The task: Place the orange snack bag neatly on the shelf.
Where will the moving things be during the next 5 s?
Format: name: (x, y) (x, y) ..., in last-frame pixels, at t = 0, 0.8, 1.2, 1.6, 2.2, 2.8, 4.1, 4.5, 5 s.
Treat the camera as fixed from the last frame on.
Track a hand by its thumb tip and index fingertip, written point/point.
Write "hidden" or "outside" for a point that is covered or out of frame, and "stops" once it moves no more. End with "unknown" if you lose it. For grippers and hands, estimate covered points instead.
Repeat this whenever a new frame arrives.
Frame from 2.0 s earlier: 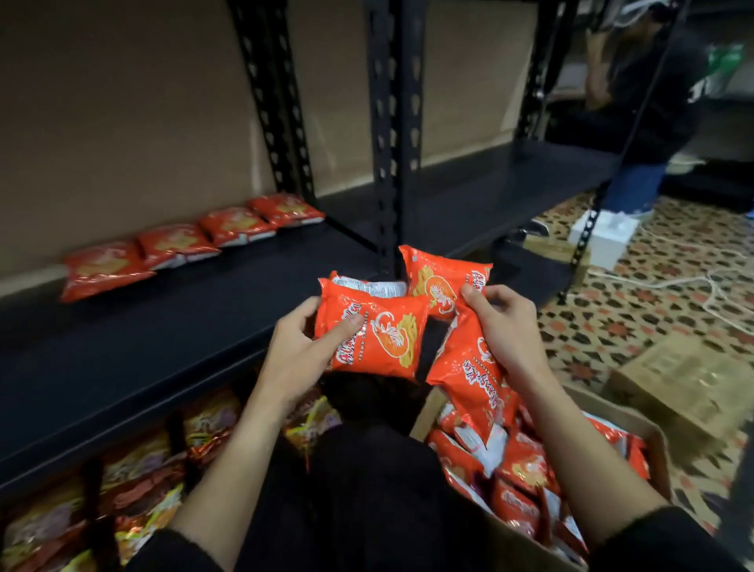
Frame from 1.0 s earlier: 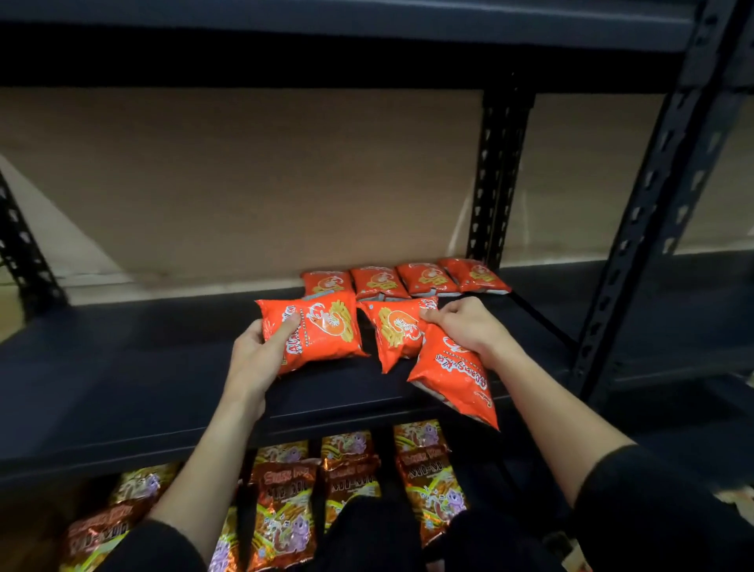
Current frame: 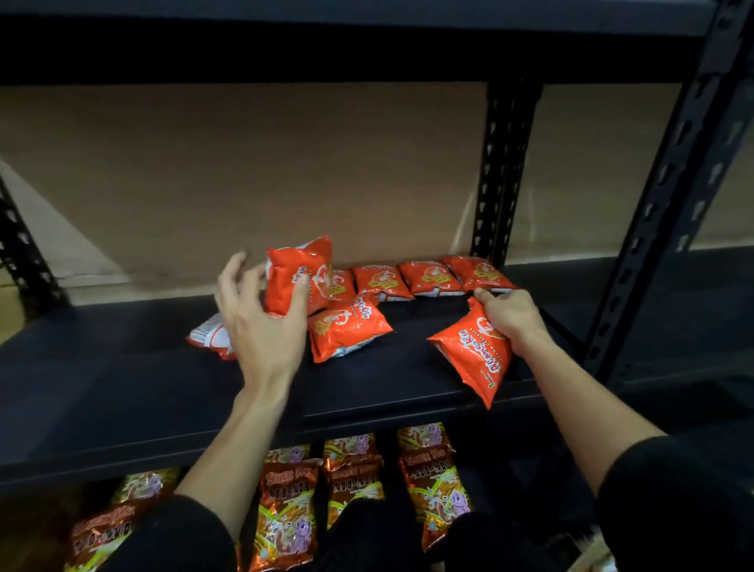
orange snack bag: (298, 277) (427, 310) (419, 327) (416, 328) (442, 339) (460, 336) (467, 311) (467, 312) (449, 313)
orange snack bag: (476, 350) (479, 330) (496, 323) (501, 320) (508, 315) (504, 317) (502, 307) (504, 306) (522, 309)
left hand: (302, 277)/(278, 271) (423, 328)/(413, 302) (410, 312)/(374, 302) (406, 312)/(369, 304) (426, 305)/(413, 278) (463, 342)/(450, 327) (461, 317)/(456, 303) (456, 312)/(454, 298) (382, 310)/(380, 293)
right hand: (474, 285)/(481, 307) (489, 332)/(489, 310) (508, 319)/(514, 316) (507, 330)/(515, 316) (506, 332)/(517, 302) (506, 327)/(514, 310) (506, 310)/(512, 288) (506, 307)/(510, 296) (446, 305)/(448, 295)

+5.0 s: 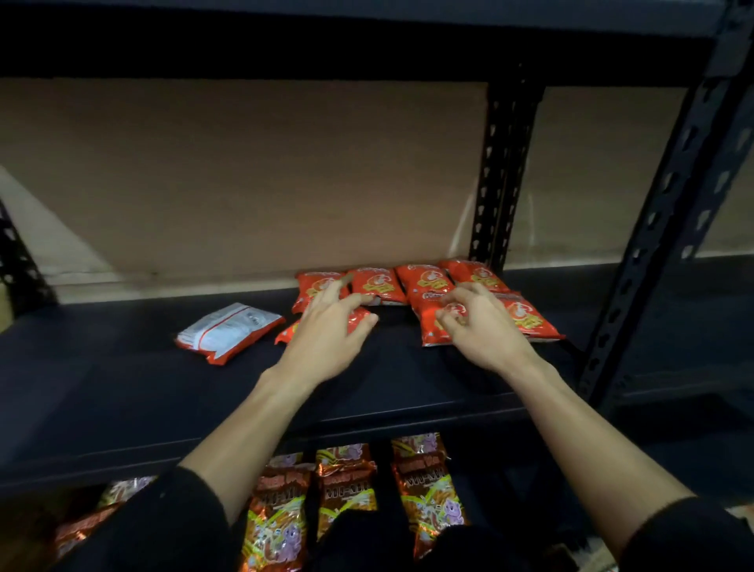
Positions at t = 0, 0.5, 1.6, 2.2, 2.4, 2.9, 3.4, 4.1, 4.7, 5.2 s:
orange snack bag: (230, 330) (232, 326) (239, 330) (245, 319) (269, 334) (305, 356) (306, 348) (320, 330) stops
orange snack bag: (323, 327) (312, 333) (377, 325) stops
left hand: (372, 316)/(370, 298) (262, 345)/(225, 306) (242, 357)/(218, 320) (233, 312)/(224, 308) (256, 284)/(240, 310) (311, 288)/(290, 310) (318, 348)/(304, 324) (326, 334)/(309, 320) (319, 337)/(306, 325) (310, 330)/(305, 320)
right hand: (439, 312)/(441, 301) (307, 335)/(317, 300) (387, 334)/(373, 292) (358, 343)/(366, 308) (360, 342)/(368, 305) (360, 344)/(369, 307) (360, 343)/(366, 310) (360, 337)/(366, 300) (377, 333)/(381, 320) (373, 333)/(378, 319)

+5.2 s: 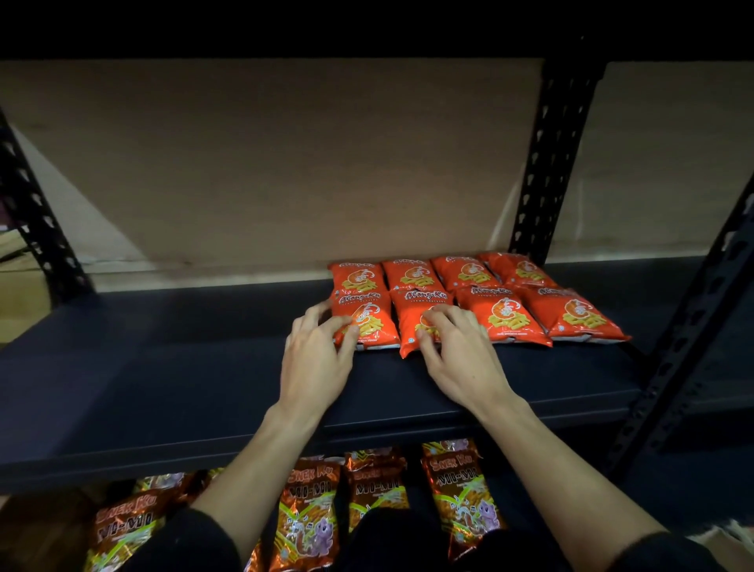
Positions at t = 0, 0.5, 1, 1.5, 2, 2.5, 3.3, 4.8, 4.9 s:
orange snack bag: hidden hidden hidden hidden hidden hidden outside (748, 538) (726, 495)
left hand: (355, 325)/(348, 314) (377, 345)/(376, 339) (649, 564)/(650, 565) outside outside outside outside (716, 558)/(693, 554) (693, 521)/(673, 517)
right hand: (421, 330)/(424, 315) (475, 356)/(474, 334) outside/(739, 566) outside outside outside outside outside outside

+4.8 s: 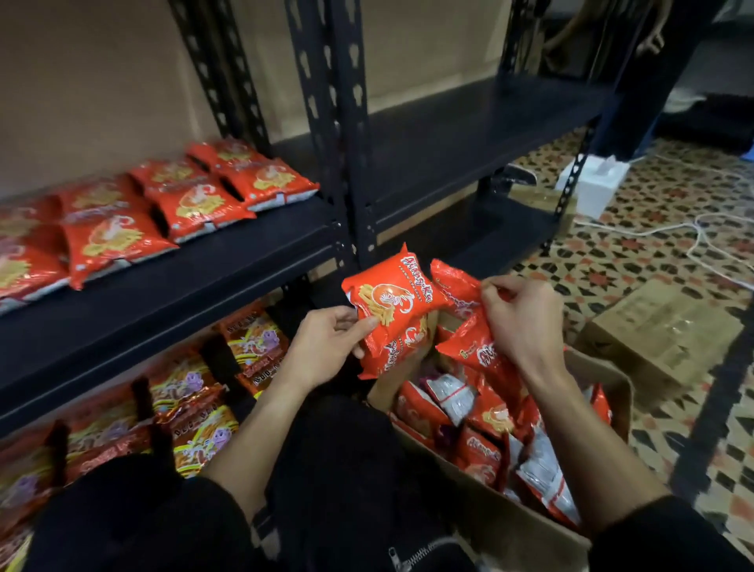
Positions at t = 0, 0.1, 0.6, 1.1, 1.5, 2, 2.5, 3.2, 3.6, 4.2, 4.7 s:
orange snack bag: (395, 295) (364, 273) outside outside outside outside outside outside outside outside outside
orange snack bag: (395, 347) (369, 329) outside outside outside outside stops
orange snack bag: (457, 289) (435, 265) (86, 182) outside outside outside outside stops
orange snack bag: (483, 350) (465, 330) (255, 243) outside outside outside outside outside outside outside outside
left hand: (377, 319)/(373, 324) (346, 302)/(344, 307) outside outside outside outside outside outside outside outside outside
right hand: (489, 283)/(479, 282) (469, 256)/(457, 255) (193, 123)/(186, 146) outside outside outside outside outside outside outside outside

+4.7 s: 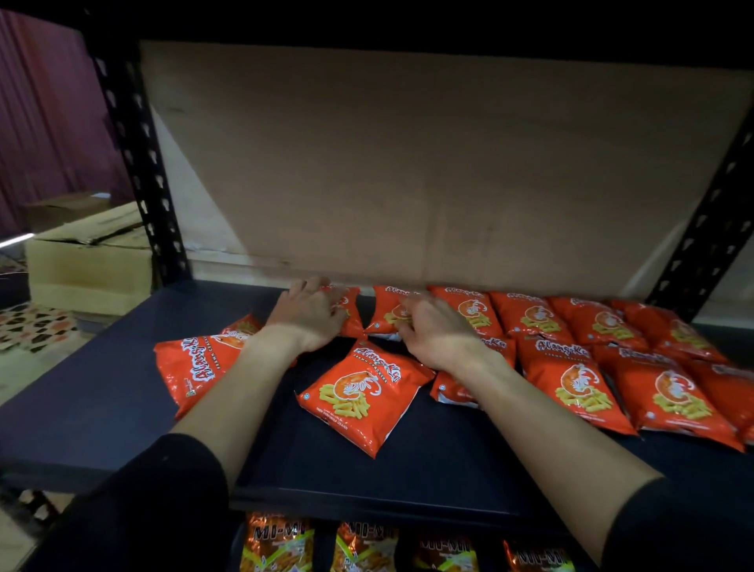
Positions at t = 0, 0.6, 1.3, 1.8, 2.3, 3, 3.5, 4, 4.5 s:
orange snack bag: (471, 375) (471, 375) (471, 375) (471, 375) (475, 383) (503, 398) (516, 405) (520, 414) (521, 414)
orange snack bag: (364, 394) (364, 394) (364, 394) (364, 394) (384, 399) (402, 373) (411, 370) (411, 369) (407, 376)
left hand: (345, 304)/(345, 279) (355, 303)/(352, 278) (341, 310)/(349, 294) (341, 312)/(352, 291) (379, 372)/(384, 356) (412, 376)/(391, 331) (436, 385)/(425, 334) (442, 383)/(430, 342) (345, 350)/(333, 314)
right hand: (399, 321)/(401, 303) (420, 332)/(402, 293) (392, 313)/(398, 309) (391, 319)/(394, 289) (454, 381)/(463, 347) (472, 396)/(474, 347) (480, 397)/(477, 353) (480, 396)/(476, 354) (445, 375)/(454, 344)

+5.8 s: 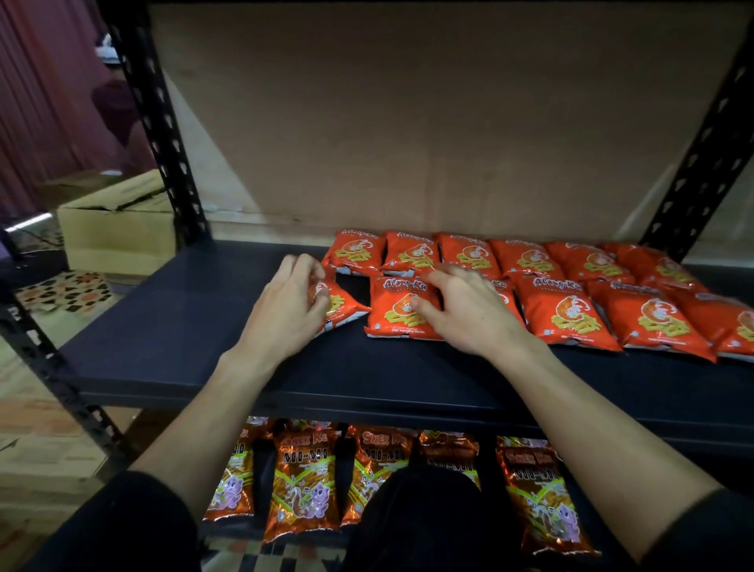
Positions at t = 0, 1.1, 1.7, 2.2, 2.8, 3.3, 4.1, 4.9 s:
orange snack bag: (330, 305) (348, 301) (346, 300) (348, 298) (321, 295) (321, 295) hidden hidden
left hand: (323, 286)/(323, 279) (359, 298)/(356, 267) (355, 292)/(353, 269) (360, 293)/(357, 282) (414, 308)/(411, 295) (723, 510)/(720, 497) outside outside
right hand: (412, 299)/(424, 272) (412, 305)/(424, 288) (436, 292)/(440, 275) (472, 300)/(486, 285) (527, 322)/(534, 297) outside outside outside

